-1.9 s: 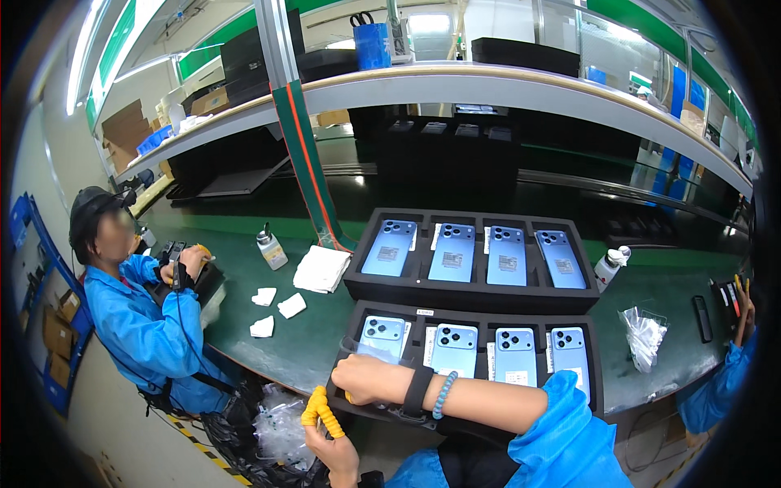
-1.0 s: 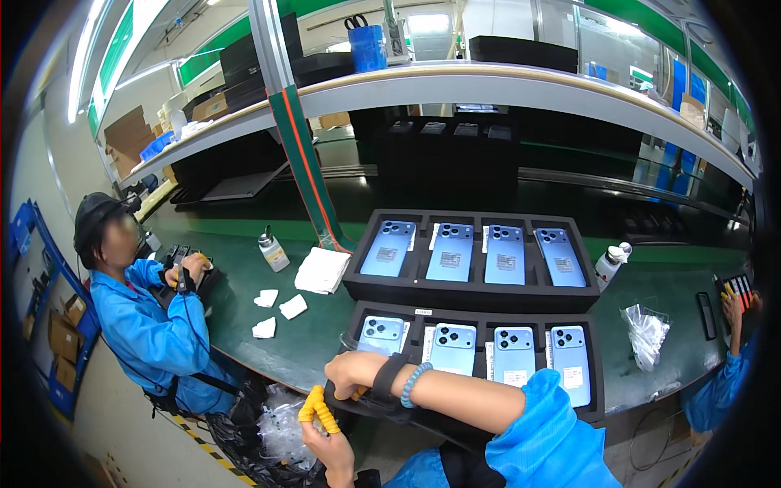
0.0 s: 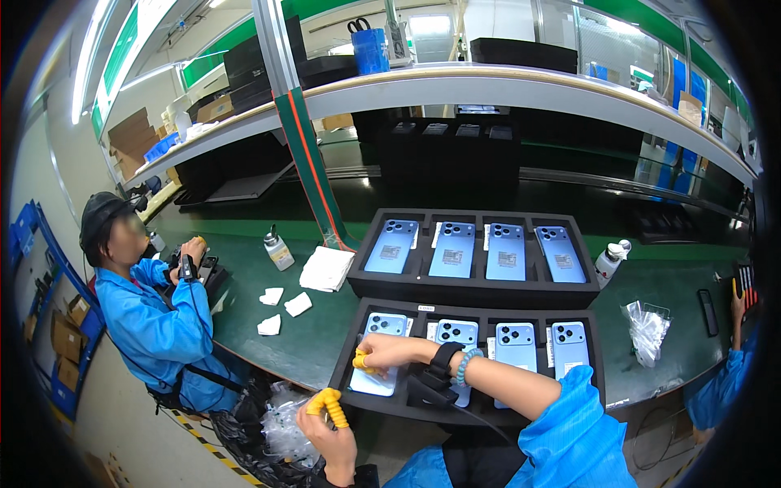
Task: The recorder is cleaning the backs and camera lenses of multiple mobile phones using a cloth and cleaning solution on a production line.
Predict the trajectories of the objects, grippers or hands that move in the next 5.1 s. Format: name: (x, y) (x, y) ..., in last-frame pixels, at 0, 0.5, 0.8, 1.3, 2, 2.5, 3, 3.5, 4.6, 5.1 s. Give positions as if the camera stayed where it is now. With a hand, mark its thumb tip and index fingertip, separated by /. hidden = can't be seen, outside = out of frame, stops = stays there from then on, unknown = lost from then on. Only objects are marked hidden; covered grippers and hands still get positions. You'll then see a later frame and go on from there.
clear protective film: (381, 343) (384, 337) (382, 336) (382, 337) (377, 372) (382, 355) (408, 301) (535, 354) (641, 326) (660, 314)
left hand: (339, 404)/(332, 397) (327, 402)/(320, 396) (324, 403)/(319, 397) (326, 400)/(320, 395) (338, 403)/(331, 395) (360, 399)/(349, 393) (360, 391)/(349, 391) (350, 383)/(348, 379) (374, 370)/(370, 367) (479, 392)/(482, 377)
right hand: (363, 364)/(364, 370) (340, 382)/(362, 378) (343, 387)/(353, 374) (350, 389)/(353, 376) (357, 379)/(366, 378) (364, 362)/(364, 370) (409, 266)/(400, 276) (557, 362)/(558, 360) (638, 336)/(633, 346) (632, 340)/(641, 347)

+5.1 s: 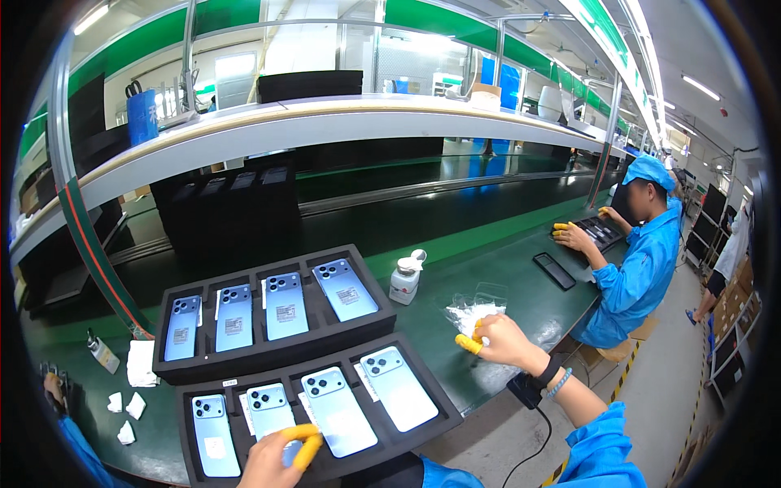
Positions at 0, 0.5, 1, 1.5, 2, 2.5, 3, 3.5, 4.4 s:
light blue smartphone: (399, 388) (399, 388) (399, 388) (405, 384) (380, 381) (330, 367) stops
left hand: (312, 450)/(309, 434) (374, 402)/(369, 384) (378, 404)/(367, 382) (409, 398)/(388, 374) (376, 391)/(365, 364) (325, 382)/(351, 378) (345, 396)/(354, 378) (345, 396)/(353, 381) (336, 395)/(349, 377)
right hand: (466, 342)/(482, 342) (417, 315)/(417, 307) (416, 276)/(415, 259) (417, 275)/(416, 261) (421, 274)/(423, 264) (424, 280)/(421, 265) (421, 285)/(422, 276) (426, 274)/(427, 265) (422, 283)/(418, 269)

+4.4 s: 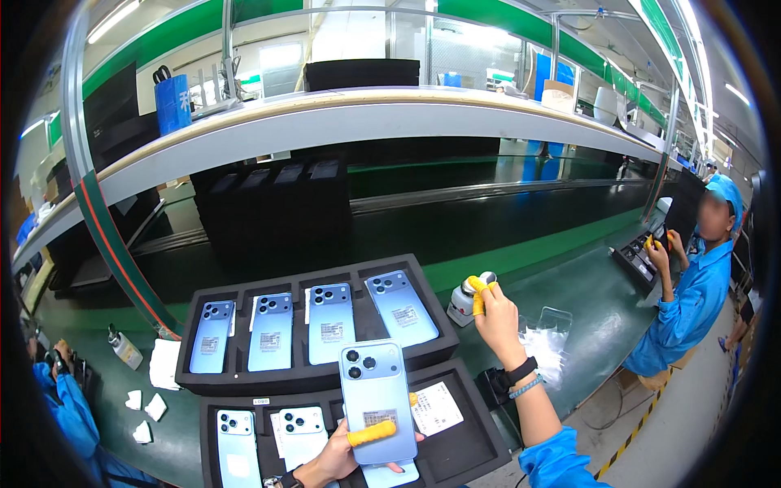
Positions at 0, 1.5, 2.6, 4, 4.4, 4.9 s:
light blue smartphone: (377, 403) (383, 397) (267, 402) (250, 395) (264, 402) (283, 404)
small white cleaning cloth: hidden (396, 355) (286, 336) (238, 359) (249, 334) (271, 346)
left hand: (378, 427)/(393, 404) (382, 400)/(395, 398) (236, 405)/(305, 387) (219, 413)/(244, 361) (198, 415)/(272, 368) (217, 403)/(308, 375)
right hand: (480, 302)/(478, 285) (421, 381)/(417, 372) (318, 374)/(300, 348) (267, 404)/(267, 391) (270, 376)/(267, 357) (307, 384)/(286, 367)

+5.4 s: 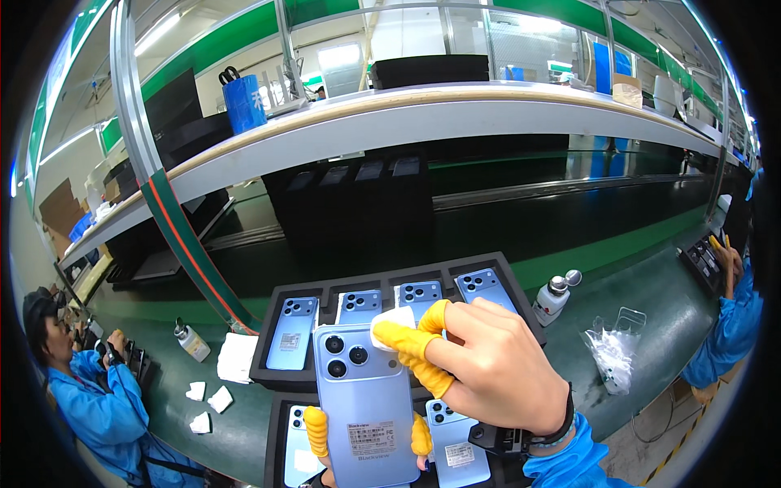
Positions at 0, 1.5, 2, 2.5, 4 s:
light blue smartphone: (366, 406) (377, 403) (366, 402) (368, 405) (383, 406)
small white cleaning cloth: (392, 327) (360, 355) (363, 361) (367, 339) (364, 326)
left hand: (307, 411)/(418, 413) (296, 397)/(390, 373) (297, 400)/(379, 375) (304, 407)/(414, 405) (323, 401)/(419, 390)
right hand: (430, 364)/(405, 339) (398, 391)/(388, 374) (403, 392)/(384, 375) (406, 377)/(393, 362) (389, 365)/(390, 350)

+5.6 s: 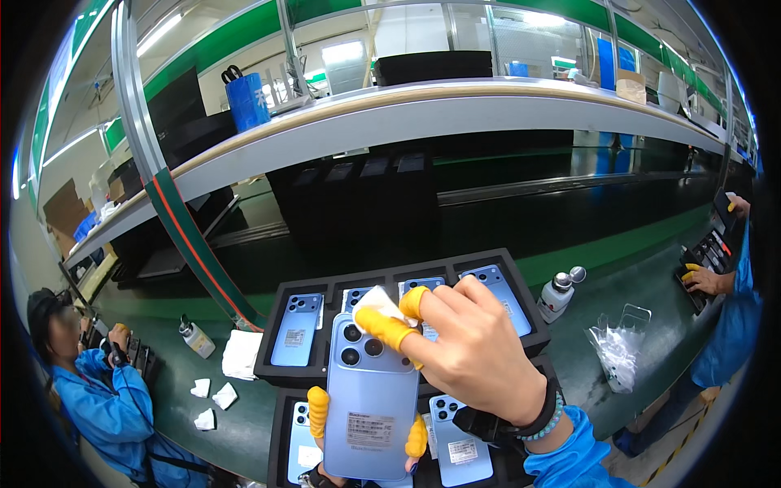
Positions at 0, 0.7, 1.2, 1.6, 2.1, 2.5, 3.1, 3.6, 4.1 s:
light blue smartphone: (371, 396) (359, 399) (359, 389) (361, 367) (353, 364) (360, 361) (356, 362) (361, 361) (352, 365)
small white cleaning cloth: (375, 306) (393, 296) (412, 309) (374, 333) (375, 400) (364, 376) (362, 420) (350, 407) (384, 355)
left hand: (296, 390)/(410, 404) (287, 385)/(388, 374) (291, 390)/(382, 367) (302, 376)/(369, 345) (308, 376)/(349, 348) (319, 369)/(359, 344) (307, 371)/(362, 341) (308, 372)/(361, 345) (323, 358)/(361, 339)
right hand: (404, 343)/(393, 323) (417, 345)/(414, 322) (431, 348)/(429, 331) (397, 373)/(385, 346) (413, 420)/(400, 408) (403, 395)/(390, 386) (395, 418)/(382, 416) (389, 418)/(372, 411) (424, 386)/(406, 372)

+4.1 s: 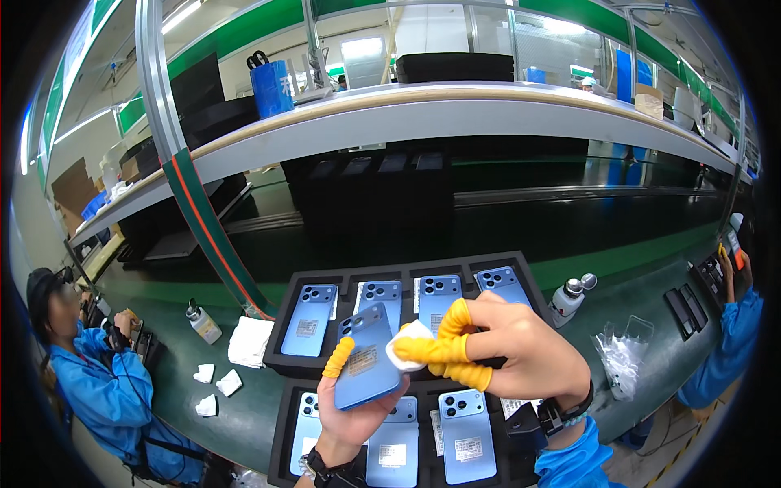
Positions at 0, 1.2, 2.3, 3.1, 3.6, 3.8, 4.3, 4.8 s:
light blue smartphone: (367, 356) (414, 400) (373, 374) (477, 422) (529, 426) stops
small white cleaning cloth: (409, 345) (451, 271) (446, 269) (510, 287) (543, 354) (556, 360) (562, 373) (561, 374)
left hand: (338, 348)/(378, 331) (432, 409)/(414, 374) (340, 366)/(394, 356) (469, 396)/(470, 415) (528, 403)/(509, 419) (513, 413)/(492, 417) (500, 437)/(485, 437) (481, 425)/(460, 425)
right hand: (446, 377)/(430, 363) (457, 329)/(448, 295) (448, 332)/(438, 302) (528, 328)/(523, 299) (555, 380)/(550, 359) (562, 386)/(559, 365) (567, 393)/(565, 377) (564, 395)/(563, 378)

